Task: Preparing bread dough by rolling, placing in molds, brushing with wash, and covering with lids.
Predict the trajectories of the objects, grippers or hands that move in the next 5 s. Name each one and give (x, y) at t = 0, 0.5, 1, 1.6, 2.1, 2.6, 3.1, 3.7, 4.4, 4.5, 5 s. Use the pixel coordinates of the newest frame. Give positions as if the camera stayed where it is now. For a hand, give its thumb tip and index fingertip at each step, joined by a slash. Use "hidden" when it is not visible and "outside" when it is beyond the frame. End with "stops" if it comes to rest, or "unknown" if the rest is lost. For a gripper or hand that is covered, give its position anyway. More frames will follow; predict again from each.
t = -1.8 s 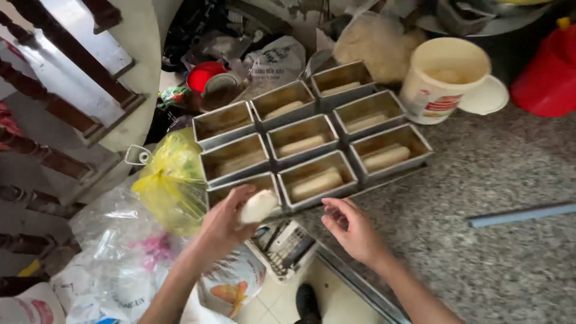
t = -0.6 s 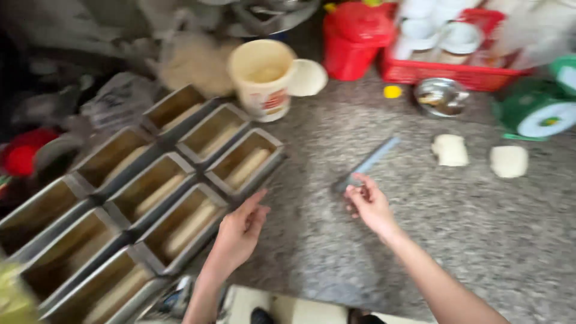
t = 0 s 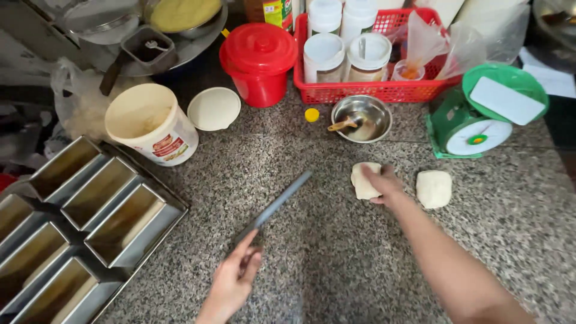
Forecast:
white dough piece: (366, 180) (296, 236) (290, 221) (307, 241) (352, 232) (346, 252) (351, 262) (343, 255) stops
gray-blue rolling pin: (273, 208) (273, 208) (273, 208) (273, 208) (273, 208) (273, 208) (273, 208) (324, 233) (344, 244) (344, 249) (347, 298)
left hand: (260, 258)/(255, 230) (278, 224)/(268, 193) (279, 218)/(275, 192) (284, 239)/(277, 206) (349, 231)/(325, 204) (343, 219)/(348, 225) (366, 297)/(365, 274) (284, 251)/(302, 231) (324, 208)/(313, 189) (324, 215)/(310, 195) (314, 312)/(318, 282)
right hand: (363, 167)/(377, 169) (300, 247)/(267, 211) (305, 215)/(300, 201) (320, 218)/(320, 214) (354, 212)/(347, 219) (366, 222)/(347, 220) (388, 235)/(383, 230) (363, 258)/(362, 215) (363, 210)/(373, 196) (361, 218)/(372, 200) (370, 308)/(374, 280)

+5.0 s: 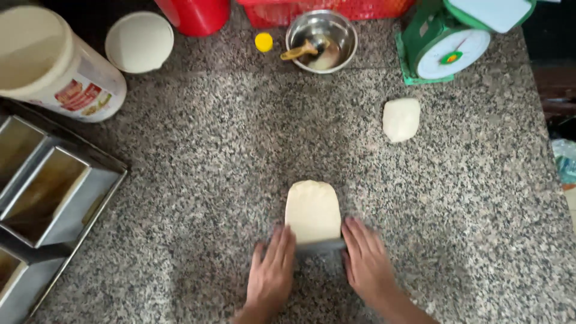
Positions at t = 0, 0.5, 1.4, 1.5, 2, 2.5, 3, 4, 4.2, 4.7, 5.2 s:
white dough piece: (312, 214) (312, 214) (311, 208) (312, 214) (312, 221) (311, 222) (316, 215) (314, 232) (316, 240) (314, 235) (309, 244)
gray-blue rolling pin: (319, 246) (308, 172) (261, 148) stops
left hand: (286, 261)/(289, 233) (288, 147)/(272, 118) (295, 178)/(298, 151) (297, 187)/(299, 158) (298, 207)/(301, 190) (302, 223)/(304, 201) (306, 242)/(308, 218) (314, 263)/(310, 236) (309, 261)/(309, 234) (308, 266)/(309, 239) (308, 275)/(306, 248)
right hand: (342, 251)/(347, 224) (326, 139)/(337, 115) (310, 178)/(308, 155) (309, 186)/(309, 164) (317, 210)/(317, 186) (316, 228)/(312, 208) (322, 246)/(319, 224) (323, 266)/(318, 243) (326, 264)/(323, 237) (324, 267)/(323, 245) (314, 283)/(315, 254)

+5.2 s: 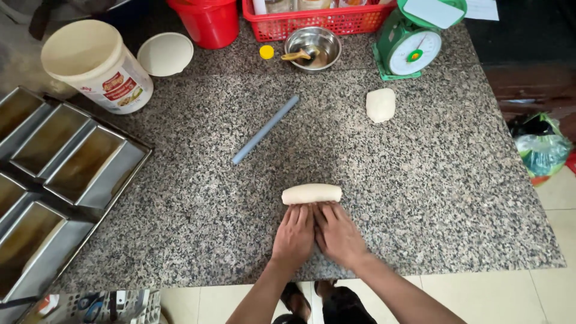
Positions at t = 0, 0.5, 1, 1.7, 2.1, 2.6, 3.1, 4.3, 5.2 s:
white dough piece: (311, 194) (315, 200) (329, 210) (74, 274) outside outside outside hidden hidden
white dough piece: (381, 105) (381, 105) (381, 105) hidden hidden hidden hidden (328, 107) (299, 146)
left hand: (312, 228)/(308, 204) (313, 236)/(311, 210) (315, 224)/(328, 191) (117, 268)/(63, 238) outside outside outside (267, 152)/(260, 134) (276, 119)/(291, 129)
right hand: (317, 230)/(317, 206) (320, 239)/(321, 215) (329, 229)/(333, 192) (145, 218)/(137, 195) (19, 241)/(19, 223) (63, 200)/(66, 189) (119, 173)/(122, 153) (320, 100)/(331, 92) (319, 130)/(327, 120)

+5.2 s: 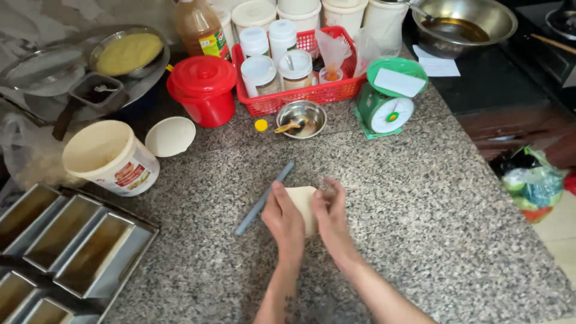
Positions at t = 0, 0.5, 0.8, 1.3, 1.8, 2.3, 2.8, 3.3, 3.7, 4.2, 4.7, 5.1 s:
white dough piece: (302, 210) (338, 206) (347, 213) (333, 226) (314, 213) (323, 228) (326, 233) stops
gray-blue rolling pin: (265, 199) (265, 199) (265, 199) (265, 199) (265, 199) (267, 193) (323, 223) (326, 231) (341, 267) (315, 193) (298, 198) (278, 198)
left hand: (278, 187)/(292, 193) (322, 190)/(336, 201) (334, 193)/(342, 201) (308, 196)/(332, 213) (334, 221)/(328, 204) (254, 214)/(248, 201) (306, 223)/(302, 206) (305, 214)/(288, 200) (313, 290)/(312, 267) (295, 179)/(281, 161) (290, 215)/(284, 201) (306, 211)/(304, 188)
right hand: (319, 193)/(325, 181) (339, 195)/(336, 196) (348, 185)/(343, 197) (333, 198)/(323, 206) (370, 186)/(360, 186) (312, 250)/(311, 217) (347, 223)/(344, 215) (336, 209)/(340, 191) (371, 263)/(362, 248) (321, 169)/(328, 150) (340, 172)/(344, 164) (318, 209)/(313, 190)

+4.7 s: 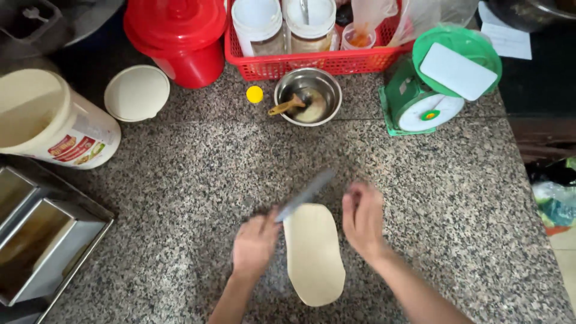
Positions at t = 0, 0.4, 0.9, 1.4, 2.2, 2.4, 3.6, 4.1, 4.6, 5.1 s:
white dough piece: (314, 255) (313, 259) (316, 268) (317, 271) (316, 259) (314, 261) (316, 278) (317, 284) (317, 292) (336, 311)
gray-blue rolling pin: (290, 208) (266, 207) stops
left hand: (276, 226)/(272, 208) (296, 230)/(298, 202) (303, 259)/(304, 238) (307, 275)/(309, 252) (318, 309)/(315, 279) (315, 307)/(313, 281) outside/(316, 301) outside/(316, 308) outside/(317, 320) outside/(342, 310)
right hand: (349, 193)/(356, 182) (311, 234)/(309, 208) (321, 261)/(318, 241) (324, 279)/(323, 259) (327, 309)/(326, 283) (328, 313)/(323, 284) outside/(330, 300) outside/(326, 315) outside outside/(347, 294)

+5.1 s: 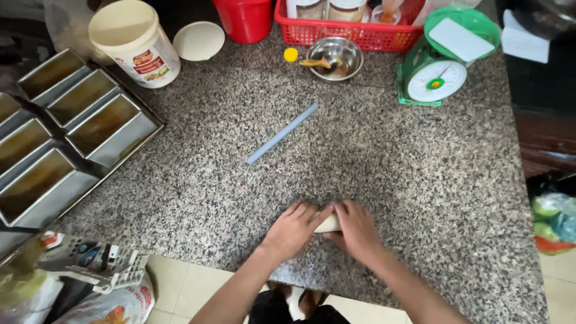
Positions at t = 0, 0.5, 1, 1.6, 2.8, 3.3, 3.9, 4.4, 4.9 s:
white dough piece: hidden hidden (21, 242) (21, 242) (13, 241) (41, 276) (82, 235) (117, 198) hidden
white dough piece: hidden hidden hidden outside (15, 205) (20, 250) (104, 209) (141, 155) (159, 149)
white dough piece: (324, 222) (236, 197) (4, 177) (18, 173) outside outside (101, 163) (150, 113) (166, 108)
tray of metal loaf molds: (20, 146) (20, 146) (20, 146) (20, 146) (71, 150) (88, 190) (182, 192) (212, 162) (230, 161)
left hand: (305, 235)/(329, 203) (212, 216)/(191, 164) outside outside outside outside (31, 191)/(65, 196) (83, 112)/(108, 128) (112, 111)/(117, 123)
right hand: (324, 237)/(336, 199) (222, 188)/(224, 157) (30, 161)/(31, 142) (22, 122)/(26, 108) (154, 130)/(166, 114) (195, 165)/(212, 156) (282, 237)/(302, 241) (289, 234)/(311, 247) (359, 224)/(361, 229)

